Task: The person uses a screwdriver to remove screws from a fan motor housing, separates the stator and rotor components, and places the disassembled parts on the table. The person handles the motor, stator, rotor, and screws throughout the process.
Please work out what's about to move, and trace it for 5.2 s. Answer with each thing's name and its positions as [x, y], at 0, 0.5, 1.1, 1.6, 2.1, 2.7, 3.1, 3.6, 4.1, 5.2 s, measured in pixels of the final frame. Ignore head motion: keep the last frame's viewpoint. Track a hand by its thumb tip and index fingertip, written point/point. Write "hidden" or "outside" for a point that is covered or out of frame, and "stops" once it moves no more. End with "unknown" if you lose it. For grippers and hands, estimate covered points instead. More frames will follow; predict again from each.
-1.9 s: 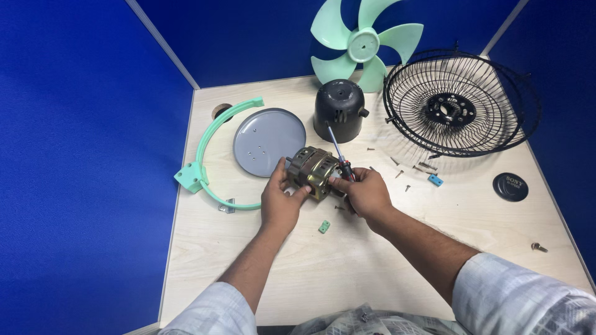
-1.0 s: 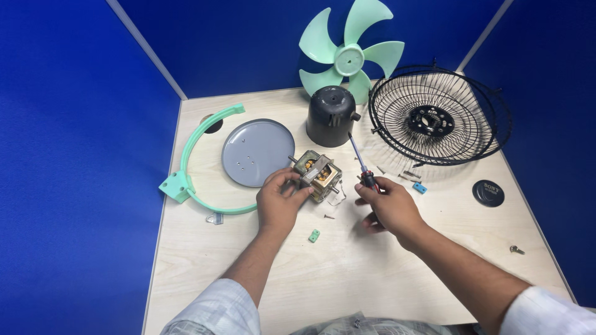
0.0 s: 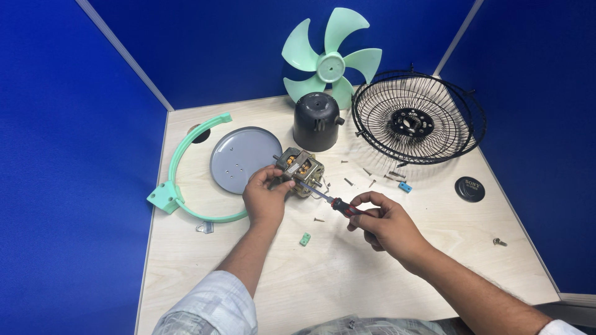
red and black screwdriver: [341, 206] [342, 206] [342, 207] [342, 203] [341, 204] [342, 203] [343, 195] stops
right hand: [352, 218]/[349, 210] [353, 218]/[350, 210] [369, 197]/[355, 209] [346, 209]/[350, 211] [359, 199]/[353, 215] [362, 197]/[352, 215] [352, 194]/[351, 202] [353, 197]/[353, 195] [366, 193]/[356, 206] [376, 178]/[361, 203]

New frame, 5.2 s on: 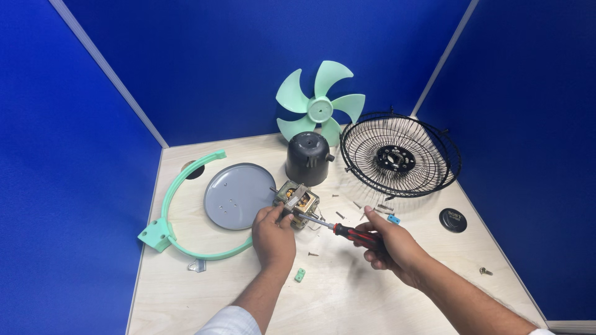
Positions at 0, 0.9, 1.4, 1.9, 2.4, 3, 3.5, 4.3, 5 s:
right hand: [369, 213]/[355, 237] [363, 222]/[357, 237] [375, 217]/[358, 240] [359, 226]/[354, 243] [355, 240]/[354, 235] [356, 242]/[354, 233] [361, 232]/[356, 242] [353, 238]/[353, 235] [355, 222]/[355, 237]

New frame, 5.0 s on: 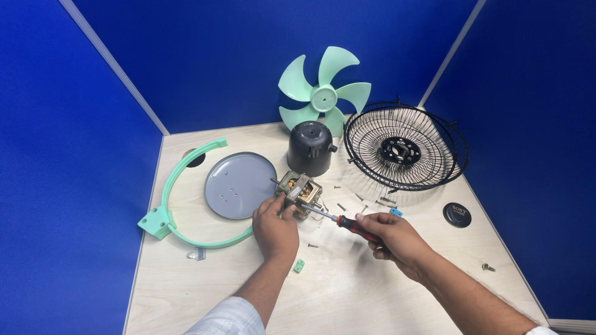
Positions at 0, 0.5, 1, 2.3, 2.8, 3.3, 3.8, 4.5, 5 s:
right hand: [356, 215]/[356, 229] [358, 227]/[358, 220] [365, 219]/[358, 230] [363, 215]/[353, 226] [377, 200]/[360, 227] [356, 224]/[356, 214] [362, 219]/[357, 223] [363, 220]/[358, 223] [370, 213]/[358, 223]

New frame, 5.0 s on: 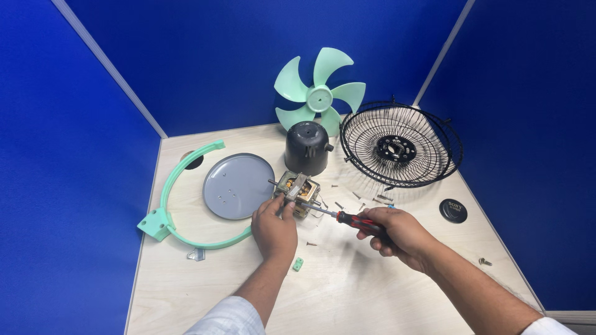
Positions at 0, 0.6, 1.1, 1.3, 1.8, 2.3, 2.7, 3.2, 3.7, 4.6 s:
red and black screwdriver: [345, 218] [345, 223] [345, 224] [346, 221] [347, 220] [348, 219] [350, 223] [348, 223] [351, 225] [330, 210]
left hand: [291, 206]/[283, 198] [283, 200]/[282, 199] [284, 197]/[283, 198] [284, 196]/[283, 198] [284, 196]/[283, 199] [283, 194]/[284, 203] [283, 197]/[284, 198] [279, 203]/[280, 198] [280, 209]/[274, 203] [297, 210]/[285, 202]
right hand: [368, 211]/[357, 221] [358, 236]/[356, 221] [358, 231]/[355, 224] [362, 211]/[358, 229] [362, 227]/[363, 219] [364, 218]/[360, 222] [366, 220]/[362, 226] [366, 220]/[362, 228] [373, 223]/[367, 231] [313, 212]/[316, 218]

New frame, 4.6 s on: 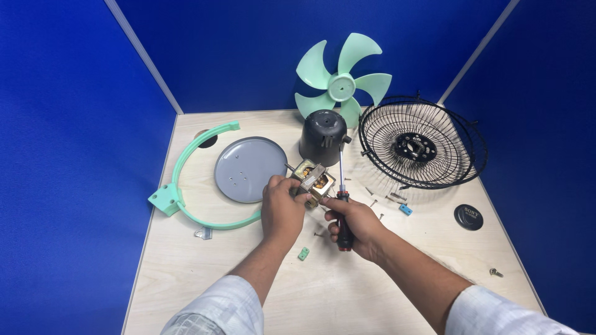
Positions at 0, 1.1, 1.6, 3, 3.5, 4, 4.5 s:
red and black screwdriver: [343, 200] [359, 191] [366, 191] [372, 195] stops
left hand: [309, 196]/[298, 187] [310, 195]/[310, 201] [311, 188]/[313, 192] [306, 176]/[308, 183] [309, 185]/[310, 191] [313, 188]/[320, 200] [309, 187]/[319, 197]
right hand: [325, 200]/[328, 206] [342, 193]/[339, 196] [350, 195]/[348, 199] [354, 198]/[355, 203] [351, 199]/[354, 203] [350, 202]/[353, 206] [353, 204]/[356, 208]

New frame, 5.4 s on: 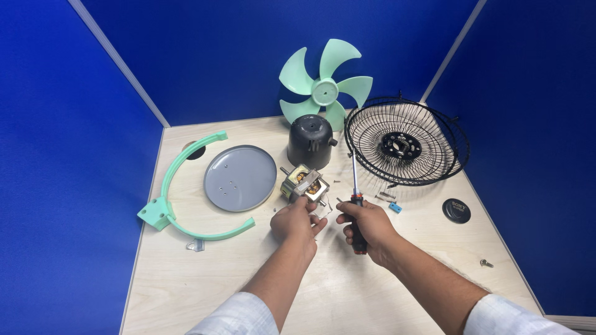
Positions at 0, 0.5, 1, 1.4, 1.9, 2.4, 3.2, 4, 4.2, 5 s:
metal fan motor: [304, 186] [304, 185] [306, 188] [297, 187] [293, 189] [297, 187] [290, 193] [288, 193] [289, 194] [296, 196]
red and black screwdriver: [358, 200] [361, 198] [363, 200] [348, 206] [338, 204] [330, 211] [334, 205] [341, 207] stops
left hand: [305, 199]/[311, 202] [310, 201]/[311, 203] [313, 201]/[315, 208] [286, 196]/[291, 200] [291, 201]/[295, 208] [292, 200]/[291, 206] [294, 214]/[296, 219] [279, 232]/[271, 236] [286, 220]/[278, 215] [306, 196]/[270, 192]
right hand: [340, 205]/[342, 209] [344, 204]/[345, 208] [346, 204]/[346, 208] [334, 212]/[326, 211] [325, 209]/[319, 202] [318, 218]/[312, 209] [322, 211]/[316, 205] [326, 211]/[322, 207] [325, 212]/[322, 207] [322, 220]/[321, 216]

